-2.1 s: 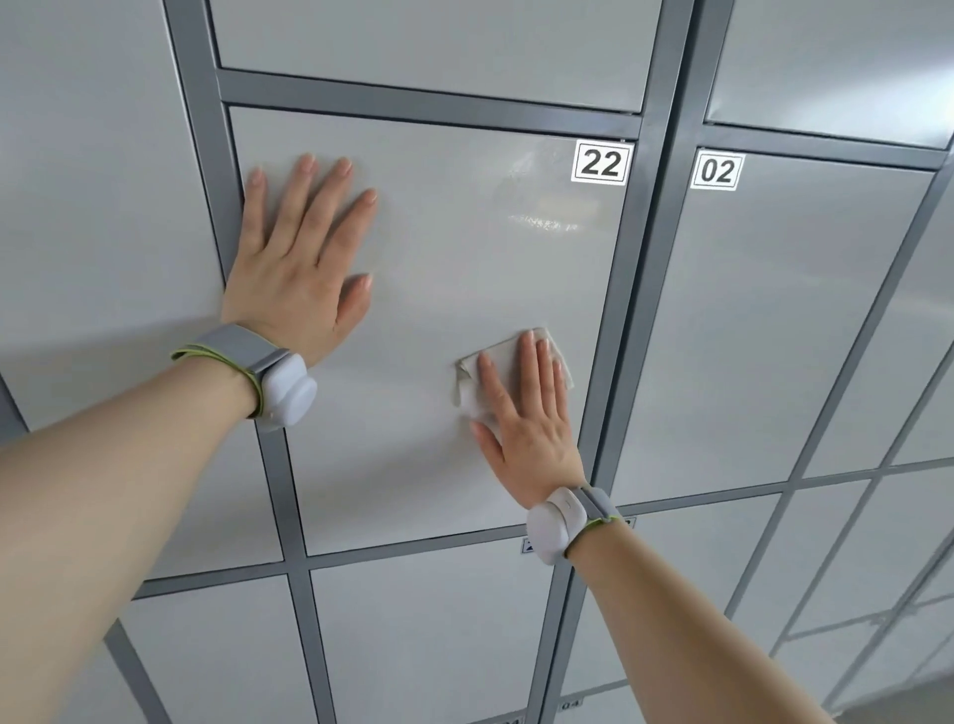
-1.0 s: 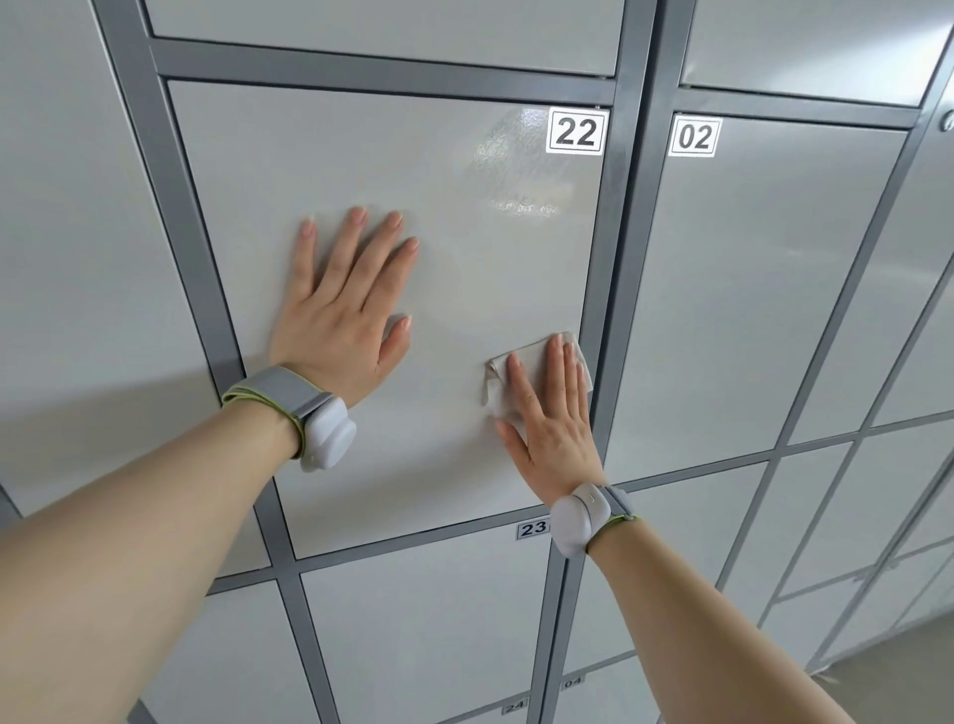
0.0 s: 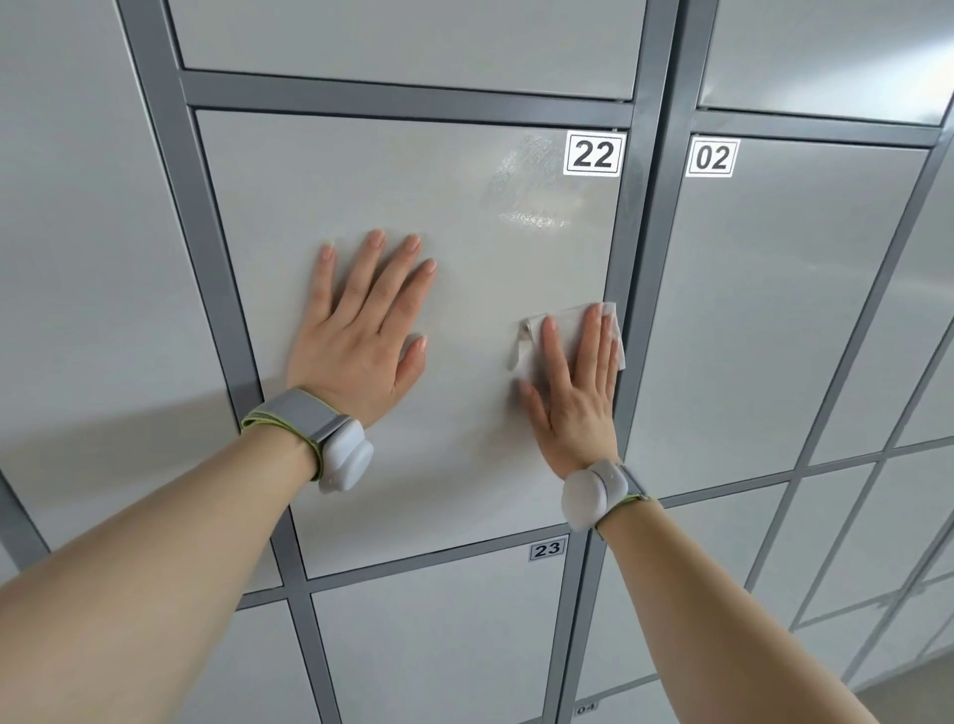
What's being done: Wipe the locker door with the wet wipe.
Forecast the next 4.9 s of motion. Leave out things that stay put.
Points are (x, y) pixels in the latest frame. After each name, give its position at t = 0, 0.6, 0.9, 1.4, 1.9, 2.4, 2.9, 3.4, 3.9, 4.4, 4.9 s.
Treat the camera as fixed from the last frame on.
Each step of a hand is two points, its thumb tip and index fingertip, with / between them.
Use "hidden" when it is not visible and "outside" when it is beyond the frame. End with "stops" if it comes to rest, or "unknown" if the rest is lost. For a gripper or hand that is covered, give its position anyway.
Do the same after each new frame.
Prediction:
white wet wipe: (571, 343) (568, 362) (544, 392) (563, 414) (547, 379) (544, 453) (553, 399) (541, 471) (560, 418) (531, 479) (562, 458)
left hand: (412, 324)/(418, 251) (413, 324)/(417, 253) (413, 323)/(418, 252) (411, 325)/(417, 253) (417, 330)/(419, 255) (415, 407)/(424, 342) (409, 406)/(423, 343) (410, 404)/(425, 344) (409, 406)/(422, 344) (402, 461)/(419, 402) (401, 460)/(421, 403)
right hand: (524, 368)/(551, 313) (524, 379)/(557, 327) (506, 417)/(521, 363) (533, 436)/(547, 383) (506, 405)/(529, 348) (518, 481)/(522, 427) (513, 421)/(541, 366) (513, 500)/(519, 445) (519, 440)/(551, 385) (496, 512)/(515, 455) (531, 488)/(551, 432)

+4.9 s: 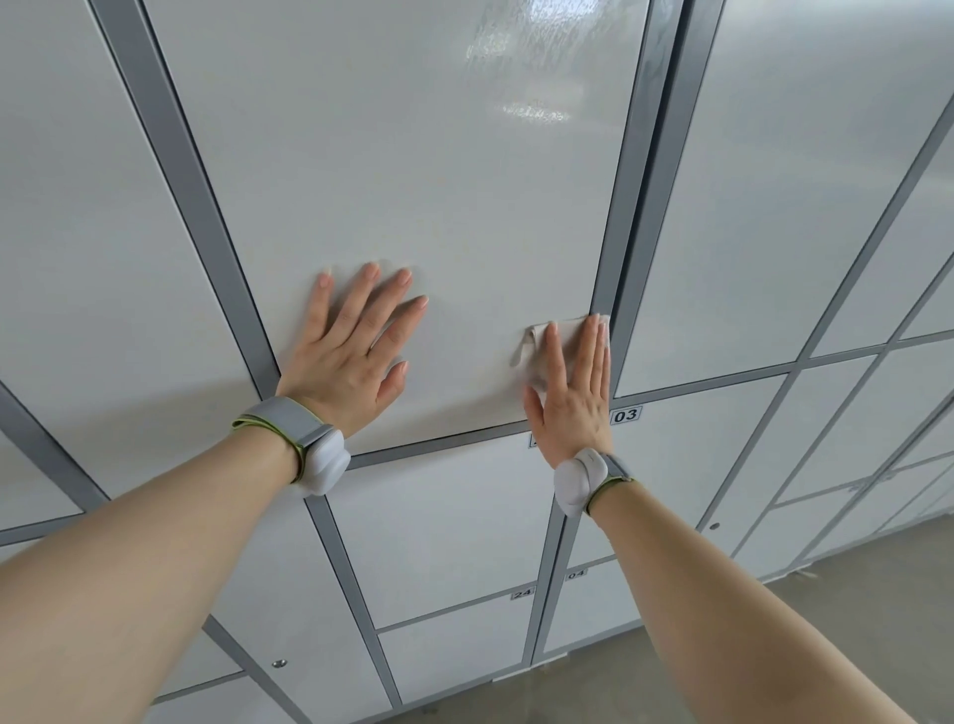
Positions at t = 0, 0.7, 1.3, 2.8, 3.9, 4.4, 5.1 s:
white wet wipe: (565, 348) (540, 396) (547, 357) (517, 407) (478, 414) (481, 437) (479, 398)
left hand: (399, 348)/(417, 286) (397, 348)/(417, 286) (397, 353)/(415, 289) (330, 370)/(355, 312) stops
right hand: (533, 378)/(554, 321) (513, 428)/(531, 373) (507, 371)/(547, 327) (459, 413)/(517, 385) (415, 433)/(479, 394) (438, 468)/(481, 412) (423, 426)/(473, 377)

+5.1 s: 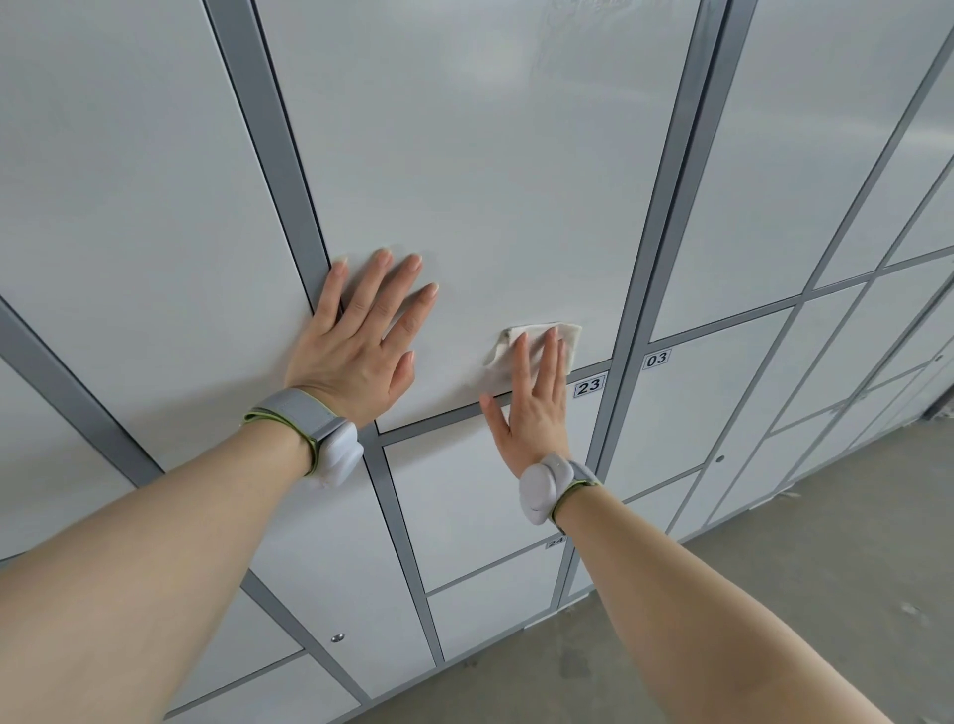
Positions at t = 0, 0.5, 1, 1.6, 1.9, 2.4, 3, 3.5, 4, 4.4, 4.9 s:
white wet wipe: (535, 352) (533, 391) (545, 320) (533, 345) (565, 287) (520, 283) (536, 276) (535, 200) (531, 219) (561, 101) (487, 209)
left hand: (404, 333)/(426, 270) (403, 333)/(427, 272) (402, 334)/(426, 271) (375, 333)/(404, 258) (335, 279)/(359, 191) (324, 231)/(337, 139) (327, 232)/(339, 137) (324, 229)/(339, 138) (322, 230)/(338, 140) (332, 240)/(338, 145) (331, 242)/(334, 142)
right hand: (484, 385)/(525, 333) (500, 429)/(526, 370) (491, 344)/(537, 299) (499, 381)/(520, 323) (521, 313)/(559, 260) (481, 329)/(505, 261) (506, 316)/(524, 254) (488, 245)/(524, 181) (512, 267)/(518, 198) (515, 156)/(551, 81) (465, 261)/(471, 189)

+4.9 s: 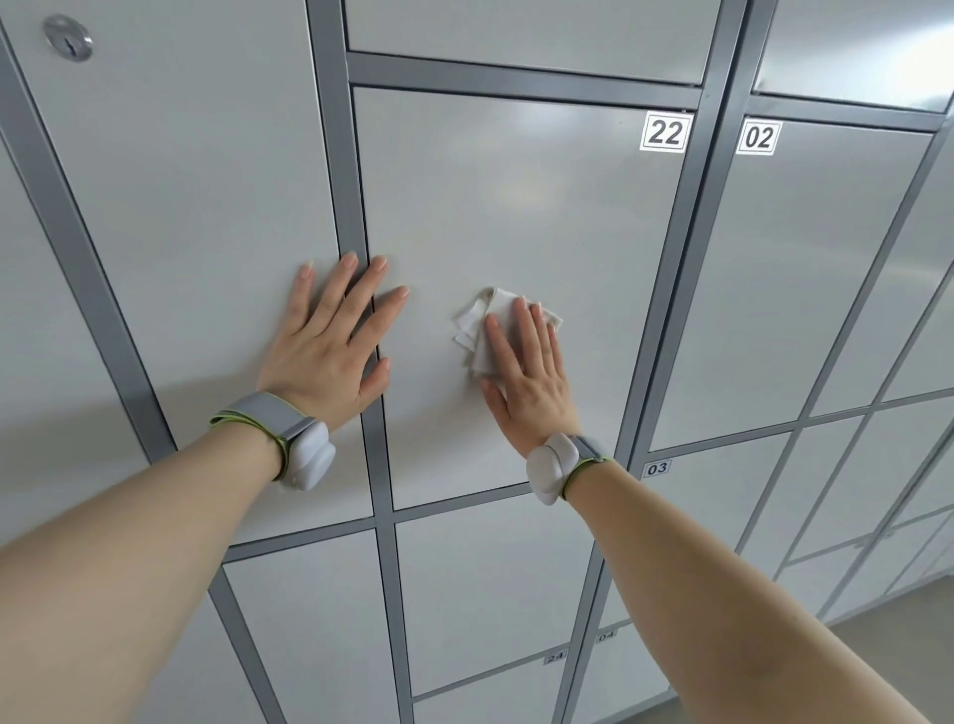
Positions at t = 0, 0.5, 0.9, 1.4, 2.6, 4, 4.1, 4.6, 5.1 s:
white wet wipe: (507, 330) (564, 281) (585, 208) (530, 232) (536, 234) (540, 205) (567, 185) (529, 133) (509, 226)
left hand: (382, 346)/(397, 278) (375, 309)/(380, 229) (365, 250)/(352, 158) (370, 249)/(357, 162) stops
right hand: (485, 368)/(495, 314) (530, 312)/(559, 264) (546, 238)/(583, 191) (491, 273)/(514, 215) (505, 276)/(523, 218) (512, 249)/(529, 187) (531, 228)/(559, 169) (481, 183)/(517, 117) (485, 267)/(497, 203)

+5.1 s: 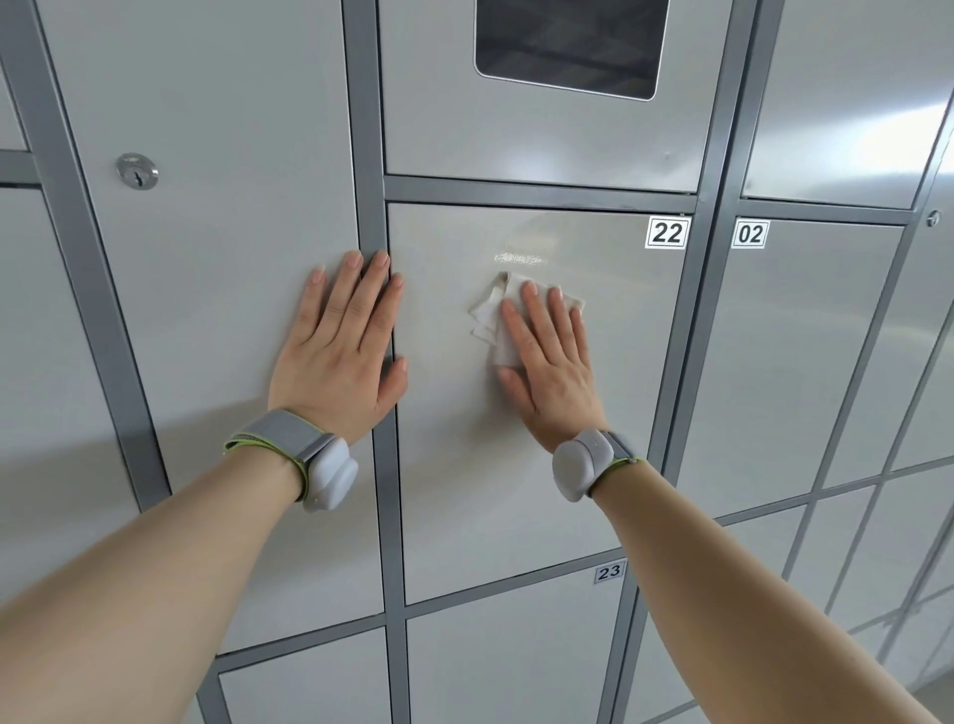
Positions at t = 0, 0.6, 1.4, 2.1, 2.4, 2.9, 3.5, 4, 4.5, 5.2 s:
white wet wipe: (526, 316) (516, 243) (523, 327) (493, 282) (513, 297) (514, 226) (477, 274) (502, 240) (457, 253) (466, 214)
left hand: (393, 345)/(388, 267) (389, 342)/(383, 265) (372, 336)/(363, 253) (341, 309)/(318, 225) (339, 308)/(317, 224) stops
right hand: (503, 354)/(514, 295) (476, 290)/(503, 228) (494, 365)/(510, 306) (457, 325)/(480, 260) (486, 339)/(500, 281) (467, 266)/(504, 203) (444, 317)/(463, 254) (465, 281)/(493, 219) (423, 299)/(439, 233) (424, 264)/(453, 196)

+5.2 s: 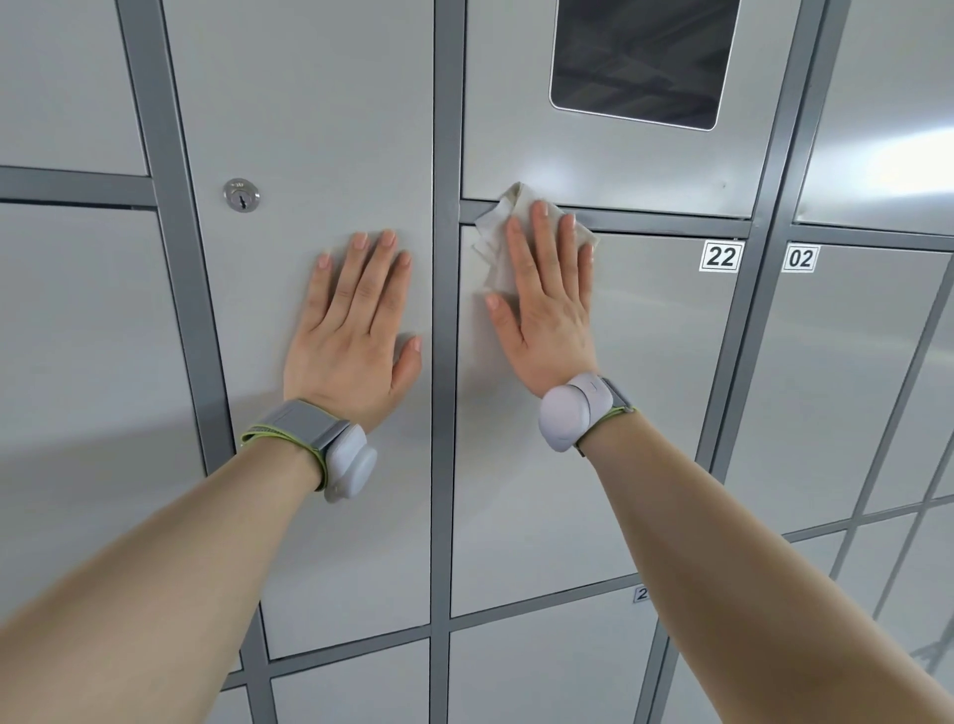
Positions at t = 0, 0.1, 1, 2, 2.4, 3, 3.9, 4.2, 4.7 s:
white wet wipe: (532, 236) (524, 240) (515, 254) (523, 310) (502, 312) (507, 409) (500, 386) (521, 415) (523, 349)
left hand: (404, 321)/(393, 245) (404, 321)/(393, 245) (417, 329)/(393, 246) (421, 333)/(394, 248) (420, 334)/(397, 249) (420, 336)/(398, 251) (411, 330)/(396, 249) stops
right hand: (490, 283)/(518, 218) (484, 285)/(512, 223) (476, 298)/(499, 233) (498, 352)/(509, 292) (470, 351)/(487, 291) (482, 450)/(495, 386) (472, 427)/(479, 367) (507, 449)/(502, 395) (487, 388)/(508, 330)

